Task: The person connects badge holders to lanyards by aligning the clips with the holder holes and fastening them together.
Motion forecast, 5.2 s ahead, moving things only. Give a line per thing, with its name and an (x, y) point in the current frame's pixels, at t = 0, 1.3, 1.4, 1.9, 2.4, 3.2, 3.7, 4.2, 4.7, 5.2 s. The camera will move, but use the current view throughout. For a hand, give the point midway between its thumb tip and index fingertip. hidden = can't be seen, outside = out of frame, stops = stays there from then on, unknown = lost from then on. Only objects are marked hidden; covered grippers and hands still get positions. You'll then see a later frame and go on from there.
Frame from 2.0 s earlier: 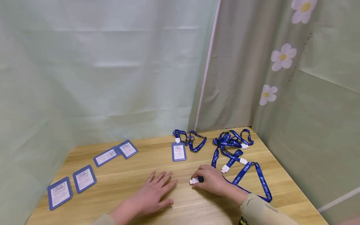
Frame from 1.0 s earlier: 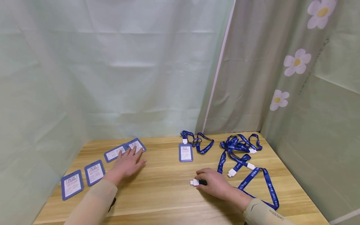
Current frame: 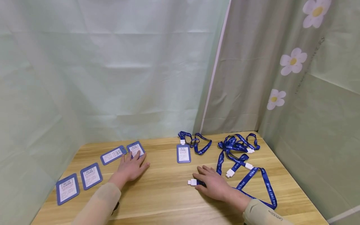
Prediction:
blue badge holder with white card: (136, 150) (145, 162) (146, 162) (147, 168) (150, 181) (152, 185) (153, 186) (154, 187) (157, 187) (160, 187)
blue lanyard with white clip: (241, 187) (241, 187) (241, 187) (241, 187) (240, 188) (237, 188) (236, 188) (236, 188) (235, 188) (233, 187)
left hand: (141, 159) (137, 160) (138, 161) (140, 169) (143, 181) (146, 186) (146, 186) (147, 187) (148, 188) (151, 187)
right hand: (188, 181) (188, 181) (188, 181) (187, 181) (187, 183) (183, 183) (183, 184) (183, 182) (182, 183) (179, 183)

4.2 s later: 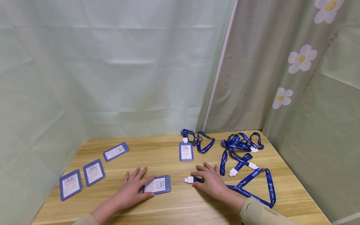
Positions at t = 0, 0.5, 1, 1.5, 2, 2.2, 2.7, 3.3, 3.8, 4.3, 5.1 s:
blue badge holder with white card: (156, 185) (159, 186) (162, 186) (166, 185) (167, 185) (167, 185) (167, 185) (167, 185) (167, 185) (167, 185) hidden
left hand: (149, 185) (150, 186) (153, 186) (158, 186) (159, 185) (159, 185) (154, 184) stops

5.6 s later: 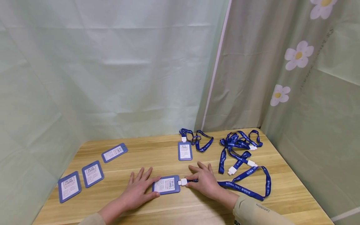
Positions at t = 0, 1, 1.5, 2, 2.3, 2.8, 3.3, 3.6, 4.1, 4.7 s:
blue badge holder with white card: hidden hidden hidden hidden (166, 185) (161, 184) (151, 183) (146, 180) (139, 175) (138, 174)
blue lanyard with white clip: (232, 184) (232, 184) (232, 184) (232, 184) (232, 184) (227, 185) (217, 181) (210, 181) (194, 180) (186, 175)

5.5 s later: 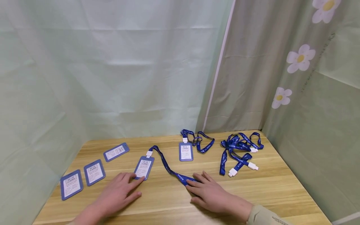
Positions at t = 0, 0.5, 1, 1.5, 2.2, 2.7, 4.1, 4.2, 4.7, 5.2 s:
blue badge holder with white card: (143, 168) (146, 166) (150, 159) (154, 156) (161, 152) stops
blue lanyard with white clip: (174, 173) (175, 173) (171, 168) (175, 165) (179, 166) (177, 149) (170, 140) (170, 140) (172, 142) (172, 142)
left hand: (137, 186) (138, 186) (145, 175) unknown
right hand: (182, 194) (189, 200) (181, 192) (181, 187) (195, 177) (181, 134) (163, 151) (162, 149) (166, 150) (205, 160)

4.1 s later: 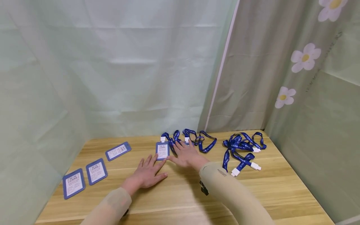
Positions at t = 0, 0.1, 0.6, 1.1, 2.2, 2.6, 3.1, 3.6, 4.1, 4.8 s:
blue lanyard with white clip: (236, 151) (236, 151) (236, 151) (236, 151) (236, 151) (236, 151) (236, 151) (237, 152) (240, 151) (256, 139)
left hand: (160, 167) (160, 167) (159, 166) (160, 165) (199, 183) (219, 193) unknown
right hand: (165, 150) (164, 149) (168, 150) (208, 160) (254, 154) (251, 161) (250, 164) (248, 165) (253, 156) (277, 117)

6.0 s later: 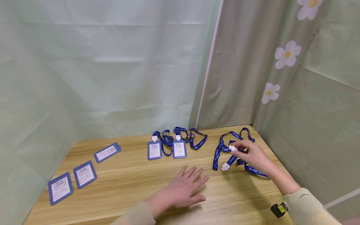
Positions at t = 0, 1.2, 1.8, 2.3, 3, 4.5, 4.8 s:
blue lanyard with white clip: (251, 167) (239, 177) (235, 177) (230, 176) (225, 176) stops
blue badge holder with white card: (107, 153) (107, 153) (107, 153) (107, 153) (107, 152) (126, 166) (132, 171)
left hand: (202, 188) (168, 192) (137, 177) (117, 166) (115, 159) (131, 176) (137, 184)
right hand: (226, 150) (195, 183) (189, 182) (180, 181) (176, 174) stops

